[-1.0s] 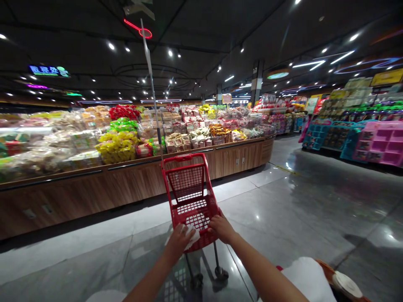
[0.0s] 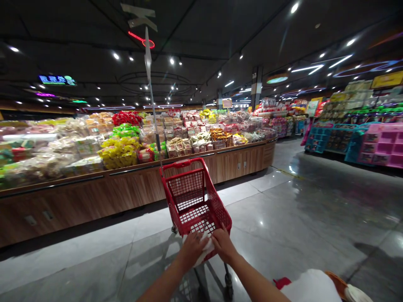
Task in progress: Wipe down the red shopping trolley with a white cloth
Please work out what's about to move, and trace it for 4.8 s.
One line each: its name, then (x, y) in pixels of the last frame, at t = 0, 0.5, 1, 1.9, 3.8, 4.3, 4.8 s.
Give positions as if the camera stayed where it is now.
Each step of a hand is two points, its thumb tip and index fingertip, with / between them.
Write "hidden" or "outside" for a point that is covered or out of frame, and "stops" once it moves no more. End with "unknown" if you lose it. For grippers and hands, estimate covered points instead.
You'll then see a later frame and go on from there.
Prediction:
red shopping trolley: (196, 210) (203, 212) (201, 215) (198, 220) (222, 203) (222, 205) (216, 204)
white cloth: (204, 248) (179, 206) (189, 222) (173, 218) (207, 199) (219, 200) (211, 199)
left hand: (204, 249)/(208, 240) (180, 206)/(183, 205) (190, 224)/(195, 219) (171, 224)/(181, 219) (209, 196)/(211, 192) (223, 198)/(225, 195) (216, 198)/(218, 195)
right hand: (212, 238)/(210, 242) (232, 226)/(233, 236) (218, 240)/(215, 239) unknown

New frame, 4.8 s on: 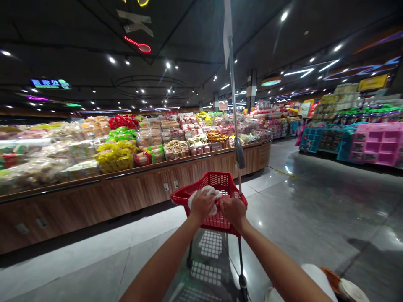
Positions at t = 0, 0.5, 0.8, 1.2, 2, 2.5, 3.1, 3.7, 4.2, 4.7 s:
red shopping trolley: (213, 204) (210, 205) (201, 207) (193, 212) (188, 219) (188, 217) (193, 221) (197, 221) (200, 217) (211, 220)
white cloth: (208, 200) (196, 211) (205, 216) (185, 213) (213, 213) (192, 221) (209, 222) (170, 258) (201, 257) (197, 254)
left hand: (213, 198)/(215, 195) (198, 204)/(199, 201) (206, 210)/(209, 206) (185, 208)/(190, 206) (212, 216)/(214, 203) (188, 223)/(192, 212) (206, 224)/(209, 214) (164, 260)/(174, 245) (197, 260)/(199, 246) (195, 261)/(199, 247)
right hand: (221, 201)/(223, 206) (231, 193)/(231, 197) (215, 205)/(209, 200) (207, 209)/(212, 214) (227, 198)/(228, 207) (232, 197)/(233, 204) (220, 208)/(222, 211) (226, 197)/(226, 200) (198, 232)/(197, 240) (220, 232)/(221, 236)

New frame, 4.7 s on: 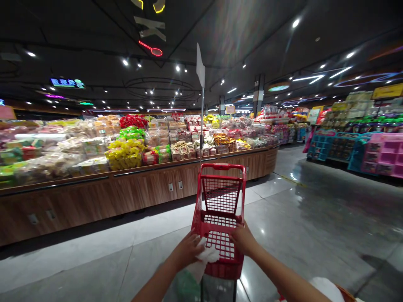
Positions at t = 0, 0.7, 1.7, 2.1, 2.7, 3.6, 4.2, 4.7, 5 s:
red shopping trolley: (219, 222) (227, 220) (229, 213) (229, 213) (229, 213) (228, 213) (225, 206) (221, 205) (220, 203)
white cloth: (204, 256) (209, 238) (239, 240) (238, 242) (238, 235) (236, 256) (243, 244) (243, 235) (238, 233)
left hand: (201, 262)/(206, 249) (218, 252)/(217, 237) (230, 244)/(219, 225) (225, 233)/(225, 231) (249, 257)/(240, 229) (221, 253)/(223, 251) (217, 241)/(217, 238) (215, 238)/(213, 236) (215, 238)/(214, 235)
right hand: (229, 235)/(229, 240) (237, 236)/(235, 235) (240, 244)/(239, 230) (252, 234)/(252, 230) (244, 237)/(245, 227) (235, 258)/(227, 243) (234, 244)/(232, 238) (247, 235)/(238, 223) (242, 230)/(235, 216)

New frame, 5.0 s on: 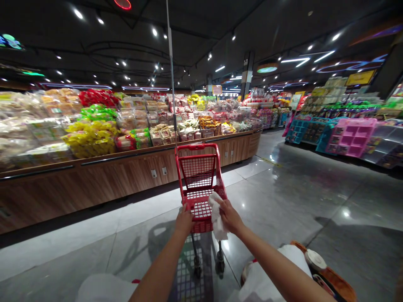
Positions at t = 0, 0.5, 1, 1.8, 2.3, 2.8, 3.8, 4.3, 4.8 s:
red shopping trolley: (201, 190) (202, 190) (198, 192) (192, 195) (190, 196) (190, 196) (190, 195) (191, 192) (193, 192)
white cloth: (218, 216) (222, 216) (207, 227) (198, 230) (204, 229) (214, 222) (220, 217) (223, 214) (222, 212)
left hand: (196, 223)/(196, 219) (198, 223)/(197, 221) (190, 225)/(190, 223) (189, 228)/(191, 223) (193, 230)/(196, 224) (196, 232)/(198, 227) (196, 231)/(198, 225) (197, 226)/(199, 220) (195, 227)/(199, 220)
right hand: (222, 213)/(216, 201) (227, 226)/(214, 210) (204, 223)/(196, 219) (199, 226)/(192, 221) (205, 226)/(197, 221) (214, 220)/(205, 217) (221, 216)/(212, 210) (222, 211)/(214, 207) (223, 213)/(218, 209)

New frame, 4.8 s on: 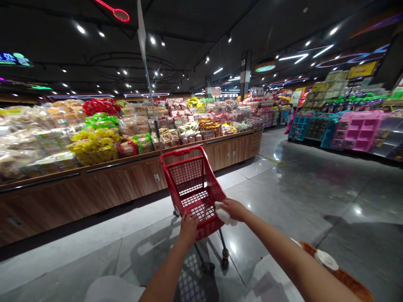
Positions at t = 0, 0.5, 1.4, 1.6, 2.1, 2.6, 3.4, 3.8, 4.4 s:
red shopping trolley: (194, 195) (194, 195) (200, 197) (201, 199) (204, 203) (202, 207) (201, 208) stops
white cloth: (224, 214) (223, 217) (223, 232) (236, 227) (227, 239) (219, 231) (189, 222) (215, 234) (189, 221)
left hand: (197, 229)/(201, 222) (197, 232)/(200, 226) (217, 236)/(216, 229) (205, 231)/(205, 210) (193, 212)/(193, 209) (200, 218)/(197, 215) (180, 209)/(179, 207) (178, 207)/(175, 209) (184, 210)/(181, 208)
right hand: (225, 214)/(220, 210) (223, 216)/(218, 213) (220, 232)/(214, 227) (236, 226)/(229, 222) (228, 238)/(219, 229) (220, 235)/(218, 219) (192, 219)/(191, 211) (218, 231)/(212, 222) (194, 214)/(187, 206)

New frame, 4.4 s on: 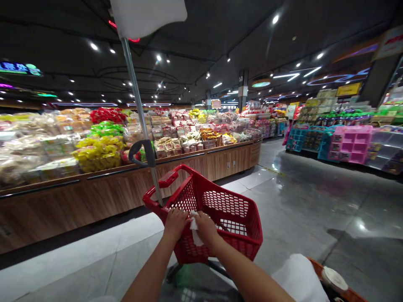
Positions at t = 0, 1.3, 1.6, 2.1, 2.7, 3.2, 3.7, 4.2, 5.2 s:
red shopping trolley: (207, 218) (206, 217) (211, 215) (222, 215) (225, 215) (218, 206) (205, 205) (196, 204) (202, 203)
white cloth: (196, 230) (244, 238) (209, 226) (202, 222) (197, 223) (208, 212) (221, 208) (203, 209) (206, 195)
left hand: (190, 218)/(187, 217) (193, 219)/(189, 219) (199, 221)/(201, 218) (174, 199)/(180, 197) (178, 200)/(182, 199) (188, 197)/(191, 196) (193, 198)/(194, 188) (190, 196)/(190, 194) (195, 197)/(196, 194)
right hand: (200, 223)/(193, 215) (247, 237)/(234, 225) (212, 224)/(202, 215) (206, 220)/(196, 209) (200, 214)/(194, 202) (210, 207)/(204, 196) (224, 208)/(215, 197) (198, 210)/(192, 199) (207, 199)/(200, 188)

